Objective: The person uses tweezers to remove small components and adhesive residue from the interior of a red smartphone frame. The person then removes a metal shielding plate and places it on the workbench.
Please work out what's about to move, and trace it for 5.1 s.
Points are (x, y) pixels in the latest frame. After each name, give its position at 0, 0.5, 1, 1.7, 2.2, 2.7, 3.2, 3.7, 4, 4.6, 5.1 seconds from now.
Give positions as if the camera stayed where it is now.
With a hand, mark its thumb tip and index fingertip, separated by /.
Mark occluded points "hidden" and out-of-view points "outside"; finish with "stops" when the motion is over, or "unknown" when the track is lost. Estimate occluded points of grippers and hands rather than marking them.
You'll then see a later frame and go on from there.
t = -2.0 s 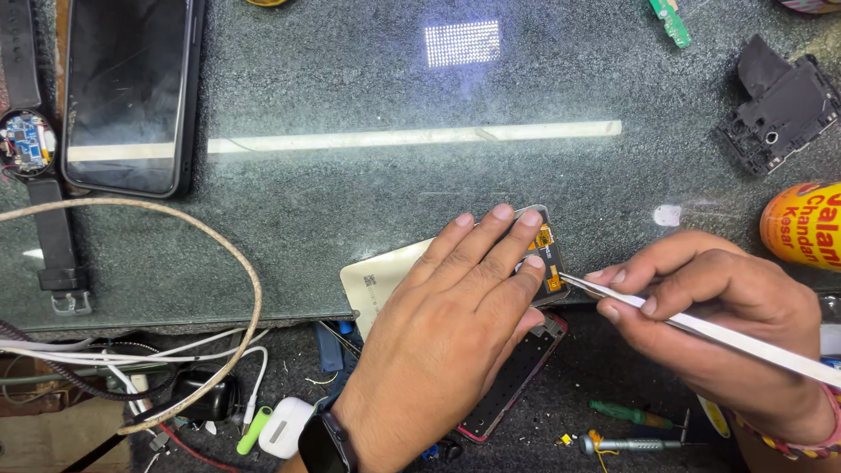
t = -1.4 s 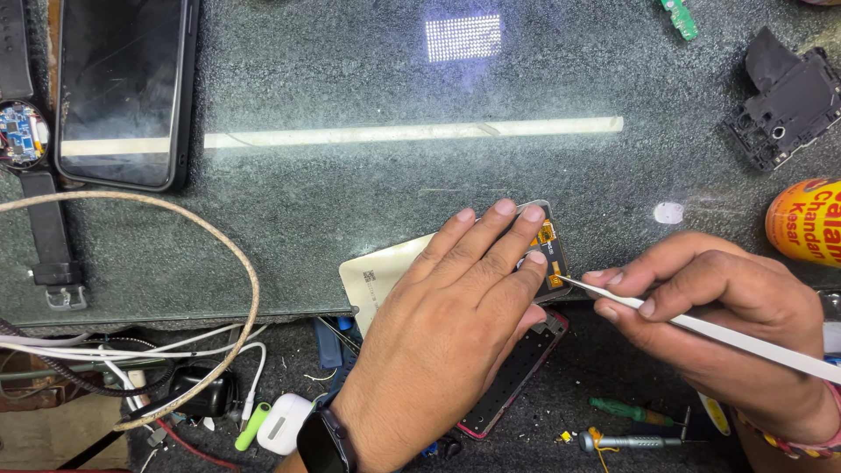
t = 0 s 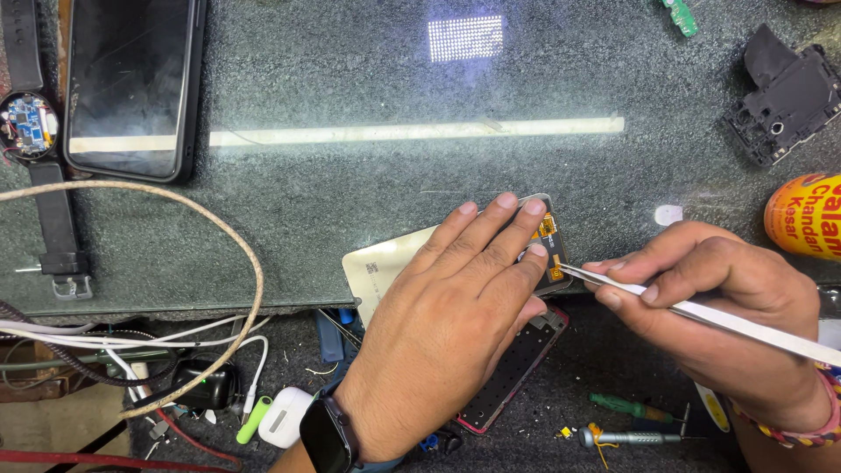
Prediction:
metal tweezers: (710, 315) (707, 309) (661, 296) (607, 281) (604, 279) (605, 285) (553, 238) (588, 261) (551, 253) (562, 268) (632, 253)
left hand: (543, 313)/(540, 248) (541, 307)/(539, 246) (543, 308)/(540, 246) (543, 310)/(541, 248) (543, 310)/(543, 245) (543, 311)/(542, 248) (542, 304)/(545, 241) (552, 308)/(549, 247) (546, 309)/(540, 264) (542, 311)/(525, 275) (545, 313)/(532, 262)
right hand: (617, 299)/(650, 304) (616, 308)/(643, 306) (630, 285)/(604, 259) (565, 304)/(569, 283) (562, 299)/(565, 262) (571, 292)/(574, 261) (555, 279)/(593, 263) (574, 286)/(606, 271) (568, 295)/(595, 276) (584, 297)/(615, 288) (606, 269)/(620, 257)

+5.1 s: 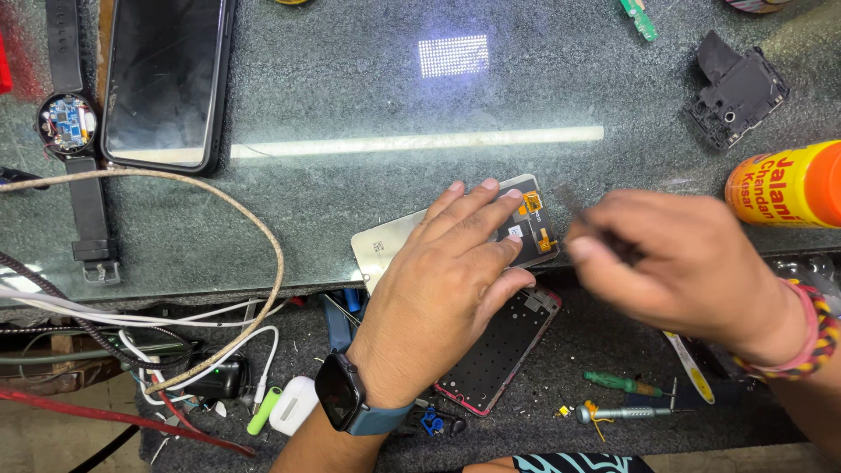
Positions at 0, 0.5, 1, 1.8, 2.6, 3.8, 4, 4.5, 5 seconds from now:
metal tweezers: (605, 236) (646, 167) (644, 173) (640, 170) (644, 176) (556, 282) (566, 292) (588, 361) (567, 307)
phone display panel with orange flex cable: (455, 236) (451, 234) (450, 229) (448, 230) (449, 230) (446, 231) (447, 231) (450, 229) (471, 223)
left hand: (530, 289)/(518, 245) (526, 284)/(515, 243) (524, 278)/(512, 238) (524, 279)/(512, 242) (524, 282)/(513, 241) (523, 282)/(512, 241) (523, 282)/(512, 241) (524, 278)/(514, 239) (437, 413)/(424, 392)
right hand: (583, 251)/(595, 241) (612, 212)/(605, 175) (592, 211)/(602, 177) (592, 205)/(606, 171) (595, 217)/(608, 189) (549, 265)/(544, 237) (567, 268)/(553, 241) (581, 349)/(582, 332) (586, 331)/(592, 312)

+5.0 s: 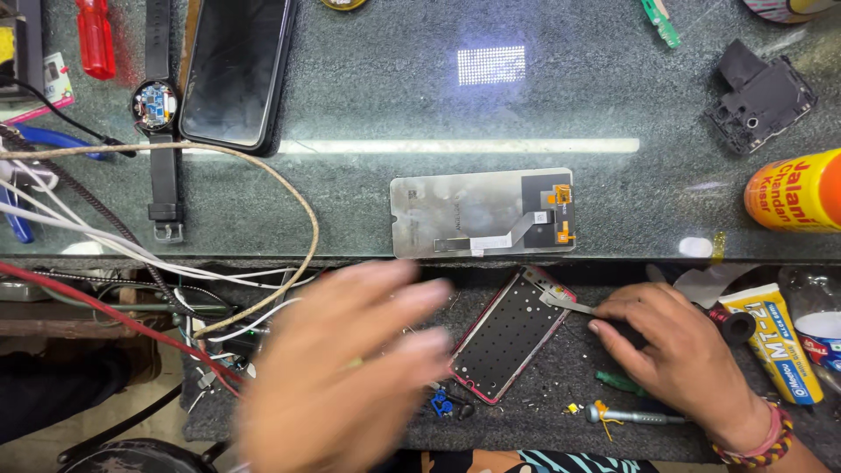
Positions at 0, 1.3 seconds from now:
left hand: (435, 366)/(423, 338) (10, 369)/outside

